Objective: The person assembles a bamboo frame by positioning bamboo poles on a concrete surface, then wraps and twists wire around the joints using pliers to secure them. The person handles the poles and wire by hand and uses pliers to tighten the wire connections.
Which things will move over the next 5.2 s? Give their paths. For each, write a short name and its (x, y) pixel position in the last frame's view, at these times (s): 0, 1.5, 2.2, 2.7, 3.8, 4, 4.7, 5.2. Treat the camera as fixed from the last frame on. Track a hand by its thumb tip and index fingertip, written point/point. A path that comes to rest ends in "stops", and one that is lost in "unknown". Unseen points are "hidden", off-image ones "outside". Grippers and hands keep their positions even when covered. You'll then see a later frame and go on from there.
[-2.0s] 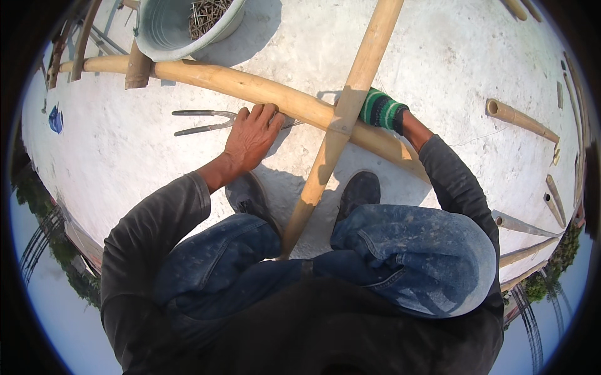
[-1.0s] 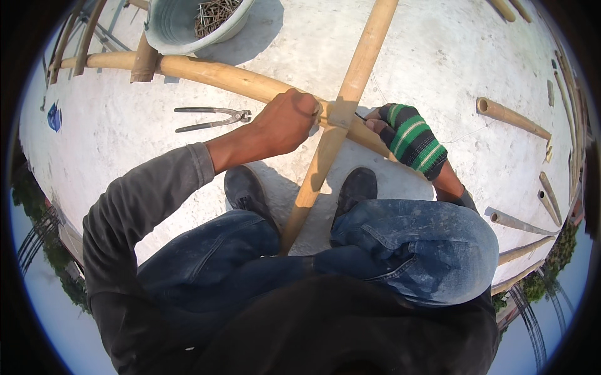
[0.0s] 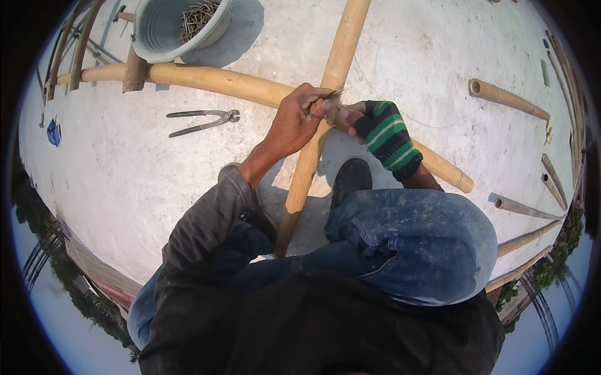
bundle of thin tie wire: (331, 101) (330, 102) (333, 99) (331, 102) (319, 104) stops
left hand: (329, 105)/(333, 93) (329, 110)/(339, 101) (329, 105)/(332, 96) (327, 101)/(326, 99) (302, 111)/(298, 115) (302, 111)/(311, 117) (309, 113)/(304, 114) (252, 129)/(247, 112)
right hand: (346, 111)/(344, 122) (345, 112)/(346, 97) (348, 98)/(349, 97) (350, 110)/(344, 107) (345, 111)/(340, 105) (347, 107)/(343, 104) (333, 101)/(340, 105) (334, 102)/(342, 98)

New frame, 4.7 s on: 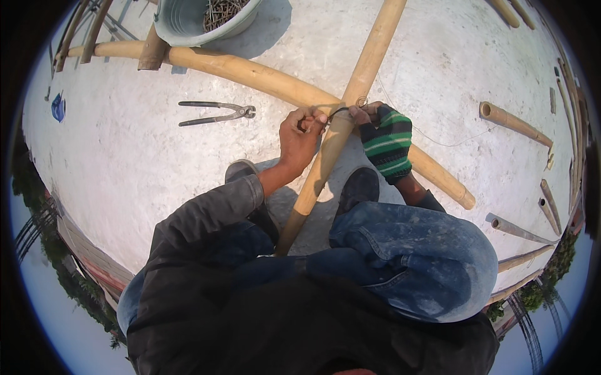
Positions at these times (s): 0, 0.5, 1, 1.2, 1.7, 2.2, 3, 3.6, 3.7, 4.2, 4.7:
metal pincer pliers: (221, 112) (221, 112) (219, 109) (218, 115) (301, 69) (392, 84) (406, 112) (406, 115) (405, 116) (402, 131) (409, 130)
bundle of thin tie wire: (342, 110) (341, 109) (347, 111) (347, 111) (347, 111) (347, 111) (347, 111) (347, 111) (347, 111) (351, 115) (358, 115)
left hand: (327, 117)/(321, 118) (267, 127)/(265, 108) (216, 120)/(213, 104) (216, 129)/(210, 118) (319, 91)/(312, 81) (255, 120)/(258, 85) (337, 153)/(349, 111) (344, 152)/(349, 115) (344, 153)/(348, 117) (349, 148)/(347, 117) (355, 156)/(354, 133)
right hand: (355, 109)/(360, 114) (354, 110)/(361, 107) (429, 93)/(419, 87) (431, 96)/(418, 87) (314, 143)/(303, 72) (414, 111)/(414, 92) (436, 124)/(432, 114) (434, 132)/(429, 108) (433, 135)/(430, 114) (435, 152)/(427, 137) (453, 148)/(436, 132)

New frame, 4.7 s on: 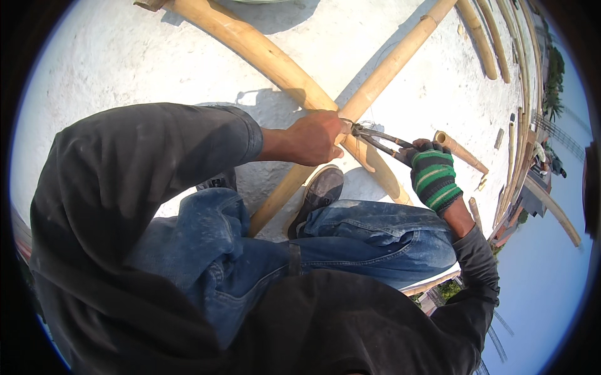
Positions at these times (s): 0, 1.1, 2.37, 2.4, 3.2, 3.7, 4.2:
metal pincer pliers: (385, 143) (400, 146) (385, 142) (384, 141) (391, 142) (391, 127) (391, 119)
left hand: (341, 158)/(342, 137) (357, 169)/(344, 143) (372, 188)/(354, 146) (367, 189)/(353, 146) (320, 130)/(330, 119) (327, 125)/(331, 121) (326, 128)/(329, 123)
right hand: (419, 166)/(408, 150) (426, 174)/(419, 153) (412, 168)/(416, 153) (409, 167)/(414, 152) (423, 168)/(419, 138) (419, 128)/(423, 120) (408, 115)/(415, 103)

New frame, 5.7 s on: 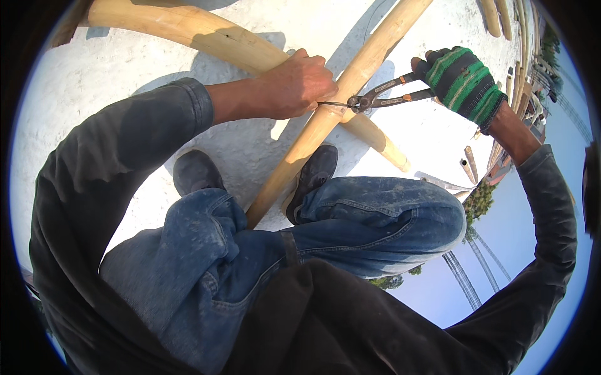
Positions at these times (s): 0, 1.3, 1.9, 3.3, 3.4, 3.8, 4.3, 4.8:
metal pincer pliers: (394, 92) (394, 100) (384, 128) hidden hidden (378, 99) (378, 99) (386, 116)
left hand: (313, 104)/(324, 97) (314, 100)/(315, 98) (309, 100)/(312, 96) (411, 113)/(431, 72) (408, 118)/(427, 75) (417, 101)/(423, 92) (419, 95)/(421, 93) (414, 134)/(419, 123)
right hand: (426, 76)/(421, 64) (432, 97)/(426, 86) (395, 151)/(397, 136) (422, 106)/(431, 96) (418, 103)/(423, 94) (437, 114)/(436, 105) (437, 102)/(438, 97) (410, 146)/(418, 149)

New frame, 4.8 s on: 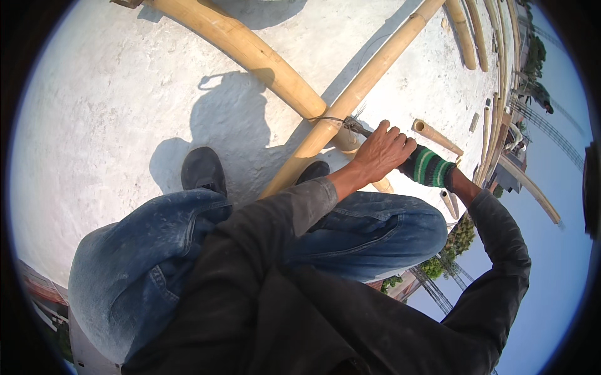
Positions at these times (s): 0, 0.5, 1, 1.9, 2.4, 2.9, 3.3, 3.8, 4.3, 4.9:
metal pincer pliers: (374, 138) (376, 131) (374, 126) (372, 127) (374, 127) (375, 130) (375, 144) (375, 130) (373, 134) (376, 128)
left hand: (398, 152)/(402, 143) (396, 136)/(397, 134) (401, 124)/(399, 124) (400, 124)/(397, 126) (400, 123)/(398, 125) (395, 133)/(401, 117) (396, 152)/(397, 147) (398, 152)/(394, 146) (395, 143)/(404, 130) (397, 137)/(417, 120)
right hand: (395, 164)/(402, 167) (410, 160)/(412, 136) (412, 132)/(416, 117) (412, 127)/(414, 117) (411, 126)/(412, 116) (407, 145)/(409, 140) (400, 182)/(403, 177) (403, 154)/(410, 125) (394, 162)/(396, 158) (403, 139)/(405, 124)

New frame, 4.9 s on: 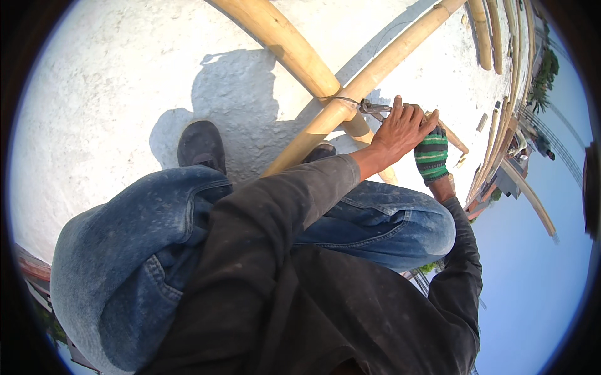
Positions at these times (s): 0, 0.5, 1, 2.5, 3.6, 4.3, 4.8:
metal pincer pliers: (388, 115) (386, 126) (382, 119) (375, 120) (377, 118) (366, 123) (373, 134)
bundle of thin tie wire: (350, 100) (349, 100) (348, 99) (344, 94) (345, 95) (336, 91) (342, 94)
left hand: (410, 127)/(433, 112) (409, 137)/(427, 124) (398, 135)/(398, 135) (381, 79)/(347, 67) stops
right hand: (414, 130)/(419, 115) (408, 165)/(404, 151) (408, 143)/(412, 132) (380, 142)/(377, 119) (385, 141)/(379, 127) (376, 154)/(383, 142) (378, 140)/(372, 159)

